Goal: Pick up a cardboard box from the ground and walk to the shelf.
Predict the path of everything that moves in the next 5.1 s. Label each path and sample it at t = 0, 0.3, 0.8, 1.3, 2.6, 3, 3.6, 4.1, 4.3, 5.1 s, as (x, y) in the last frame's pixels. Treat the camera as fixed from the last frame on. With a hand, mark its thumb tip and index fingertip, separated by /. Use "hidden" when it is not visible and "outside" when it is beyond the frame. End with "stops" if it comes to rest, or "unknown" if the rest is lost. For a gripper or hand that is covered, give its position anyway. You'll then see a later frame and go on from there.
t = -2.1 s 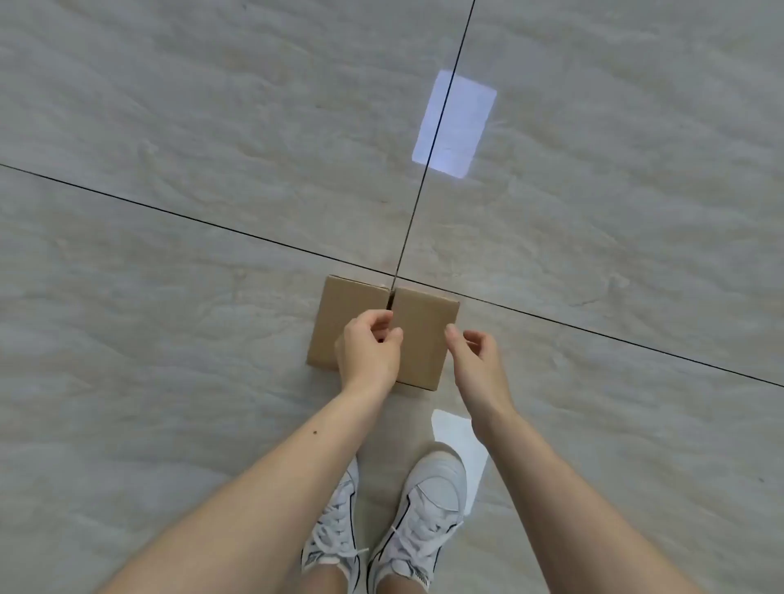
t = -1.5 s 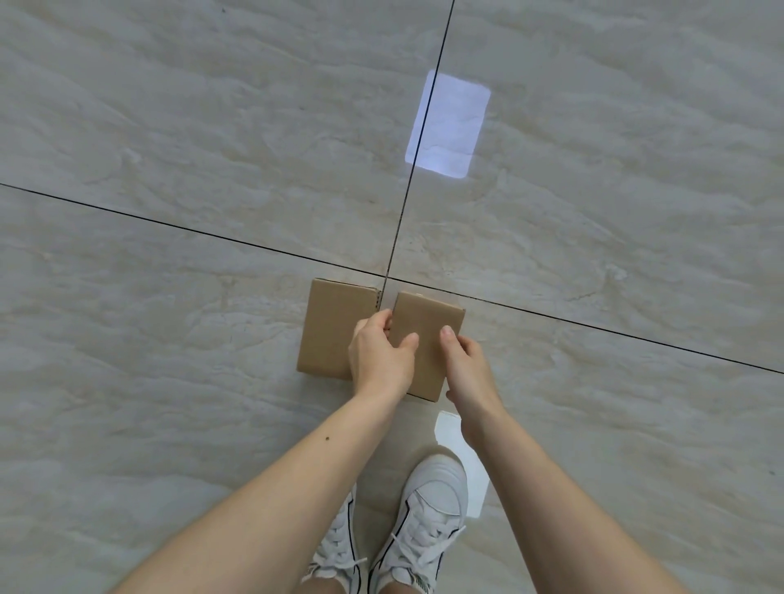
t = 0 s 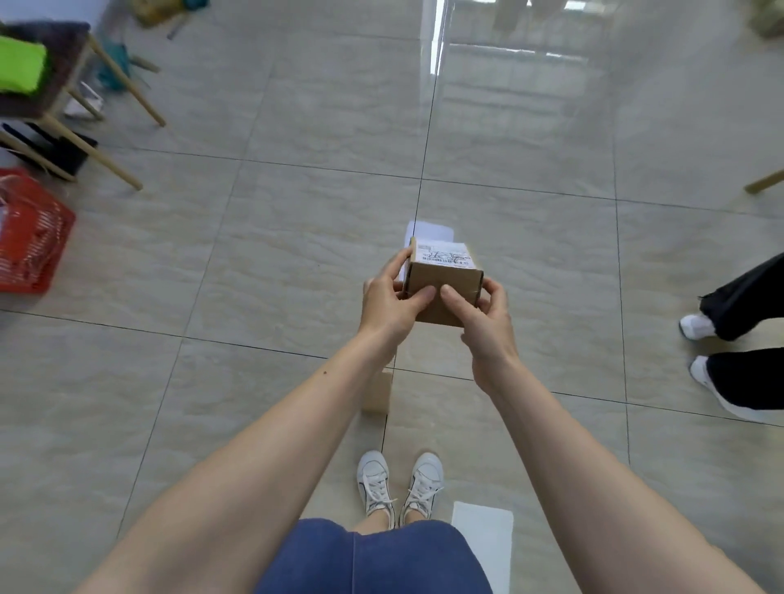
small cardboard box with white label: (443, 282) (459, 257) (478, 219) (473, 187) (495, 143) (595, 83) outside outside outside outside
left hand: (436, 288)/(423, 241) (447, 291)/(429, 234) (450, 153)/(399, 158) (458, 149)/(381, 141) (463, 144)/(434, 164) (574, 72)/(540, 83) outside outside outside outside
right hand: (445, 291)/(469, 276) (482, 241)/(495, 257) (537, 201)/(533, 205) (526, 168)/(510, 203) (529, 136)/(530, 159) (638, 66)/(613, 85) outside outside outside outside

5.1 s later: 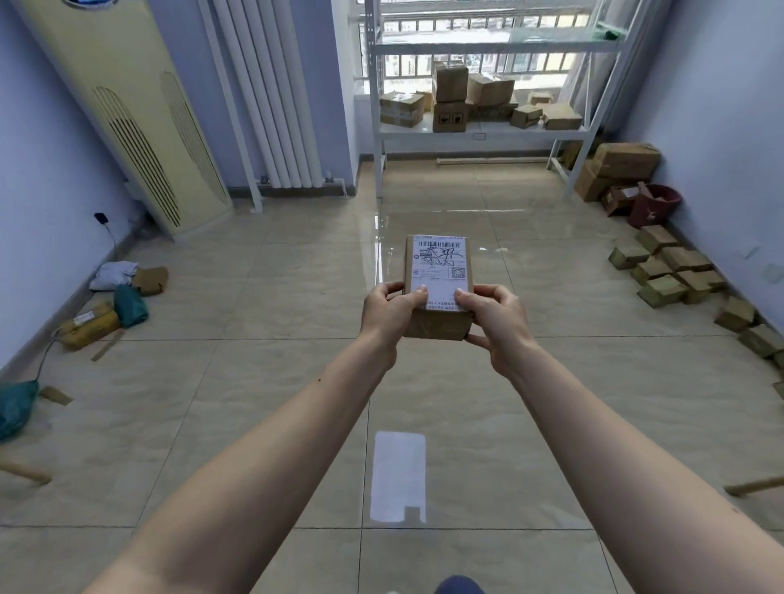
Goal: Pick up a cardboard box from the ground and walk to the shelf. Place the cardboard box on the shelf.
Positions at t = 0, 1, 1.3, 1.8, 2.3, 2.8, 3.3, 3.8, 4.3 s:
small cardboard box with white label: (439, 285) (424, 135) (420, 111) (432, 80) (431, 57) (432, 40) (433, 29) (421, 27) (414, 24)
left hand: (424, 290)/(407, 286) (415, 138)/(405, 142) (412, 113)/(404, 118) (426, 82)/(417, 87) (426, 59)/(419, 63) (428, 41)/(422, 45) (430, 32)/(425, 33) (417, 29)/(414, 31) (412, 25)/(407, 28)
right hand: (454, 293)/(466, 290) (433, 134)/(440, 139) (427, 109)/(434, 114) (438, 78)/(444, 82) (437, 56)/(442, 60) (437, 38)/(443, 41) (437, 30)/(442, 30) (425, 27)/(429, 30) (418, 23)/(422, 28)

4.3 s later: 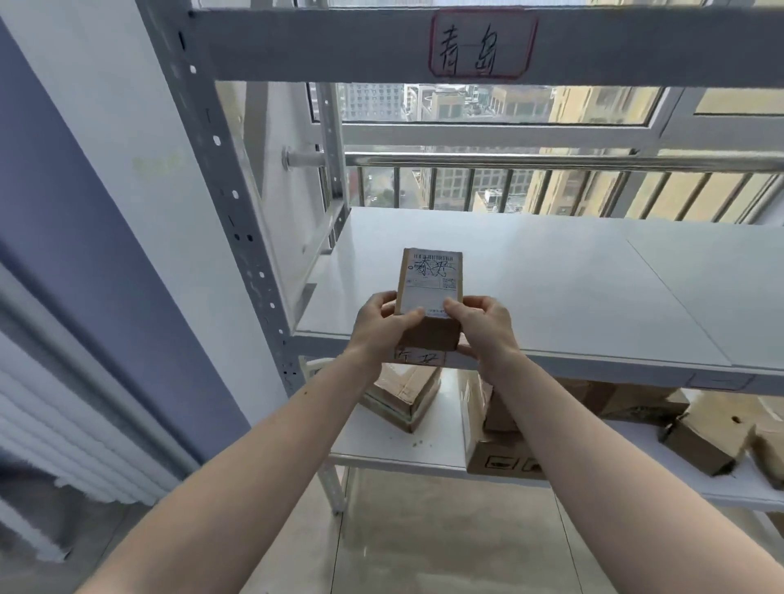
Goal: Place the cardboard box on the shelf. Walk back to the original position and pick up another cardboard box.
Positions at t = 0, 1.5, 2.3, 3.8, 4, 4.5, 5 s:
small cardboard box with white label: (430, 298) (425, 274) (426, 260) (426, 249) (426, 249) (426, 249) hidden
left hand: (420, 311)/(401, 297) (418, 304)/(395, 277) (416, 283)/(403, 268) (389, 251)/(371, 241) (358, 247)/(349, 245) (261, 322)/(256, 323) outside
right hand: (444, 300)/(456, 302) (428, 300)/(452, 278) (434, 280)/(451, 264) (426, 259)/(445, 247) (403, 257)/(411, 250) (295, 305)/(294, 305) (98, 567)/(100, 577)

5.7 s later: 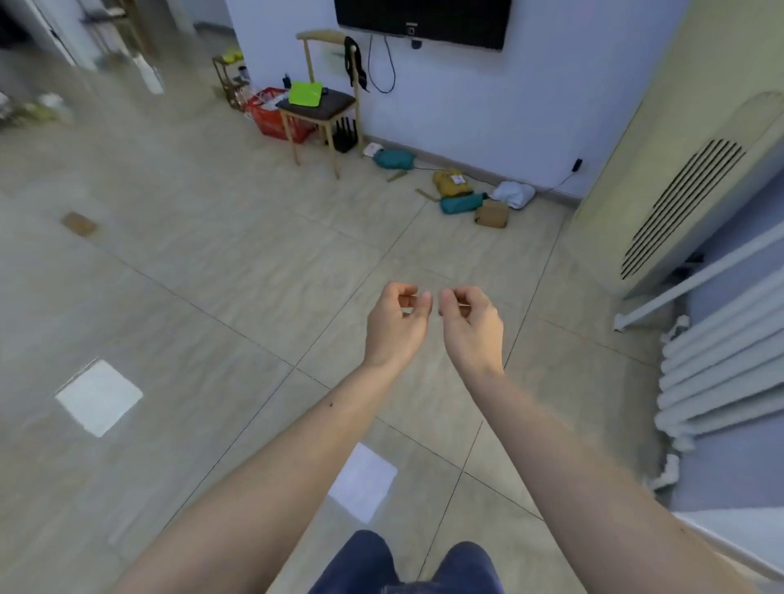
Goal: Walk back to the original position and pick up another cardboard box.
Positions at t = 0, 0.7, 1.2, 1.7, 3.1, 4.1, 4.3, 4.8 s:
left hand: (426, 290)/(417, 290) (188, 234)/(188, 239) (91, 191)/(93, 197) (23, 152)/(29, 162) outside outside outside outside
right hand: (446, 290)/(440, 296) (207, 223)/(201, 228) (109, 179)/(106, 183) (41, 141)/(37, 144) outside outside outside outside

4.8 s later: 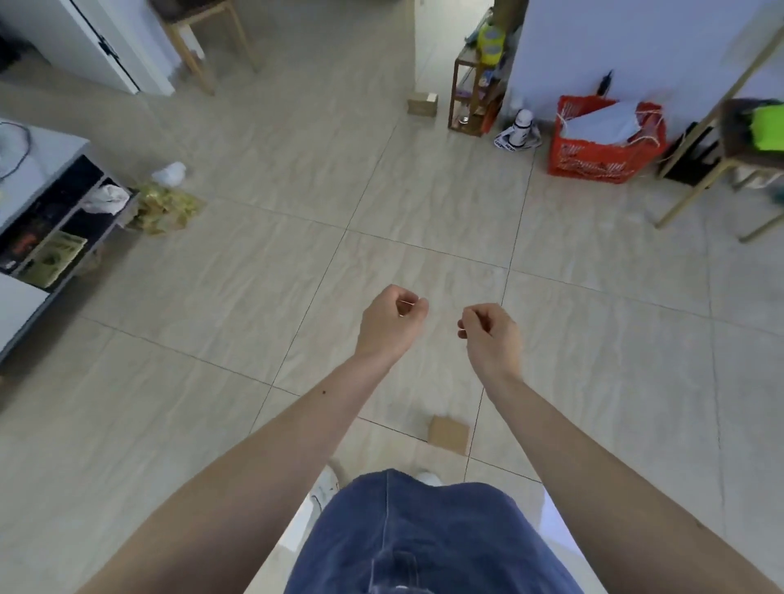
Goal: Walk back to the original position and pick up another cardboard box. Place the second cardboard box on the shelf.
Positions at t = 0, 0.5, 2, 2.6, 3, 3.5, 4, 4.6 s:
small taped cardboard box with white label: (448, 434) (448, 434) (448, 434) (448, 436) (451, 435) (464, 436) (503, 431) (555, 432)
left hand: (422, 300)/(419, 303) (427, 296)/(423, 298) (469, 420)/(468, 413) (453, 431)/(459, 416) (455, 432)/(457, 431) (467, 429)/(471, 430) (488, 419)/(518, 411) (604, 414)/(615, 411)
right hand: (469, 312)/(462, 315) (459, 338)/(451, 335) (467, 445)/(467, 458) (452, 440)/(449, 455) (454, 439)/(449, 444) (468, 439)/(463, 444) (528, 438)/(506, 442) (533, 439)/(558, 457)

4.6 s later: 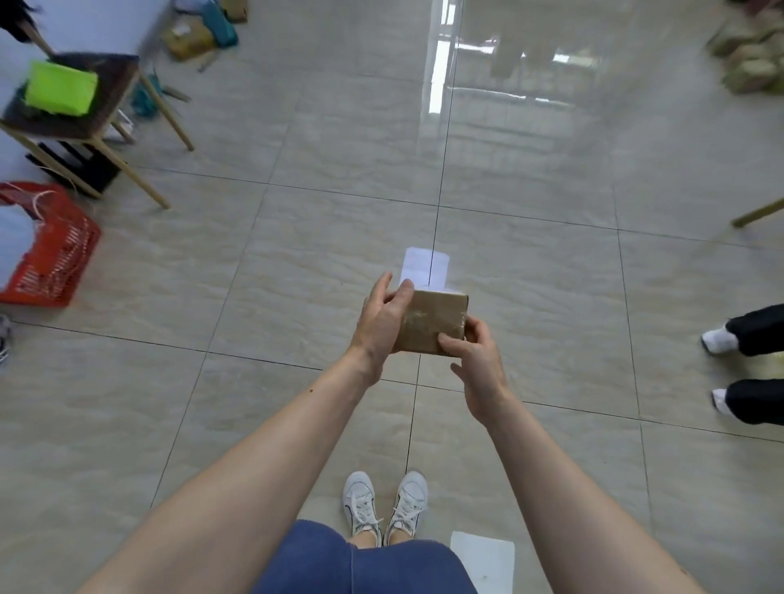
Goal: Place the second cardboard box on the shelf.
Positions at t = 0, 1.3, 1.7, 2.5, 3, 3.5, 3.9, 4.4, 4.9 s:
small taped cardboard box with white label: (431, 322) (433, 283) (437, 290) (429, 276) (440, 288) (430, 239) (449, 208) (517, 104) (522, 0)
left hand: (413, 279)/(399, 268) (407, 252)/(378, 246) (395, 250)/(358, 252) (408, 276)/(384, 261) (416, 267)/(418, 268) (411, 226)/(396, 212) (429, 198)/(422, 186) (500, 97)/(489, 91) outside
right hand: (439, 342)/(448, 319) (459, 275)/(474, 268) (465, 281)/(469, 290) (448, 264)/(455, 277) (470, 258)/(465, 266) (453, 237)/(457, 242) (472, 212)/(465, 214) (536, 102)/(537, 119) outside/(545, 24)

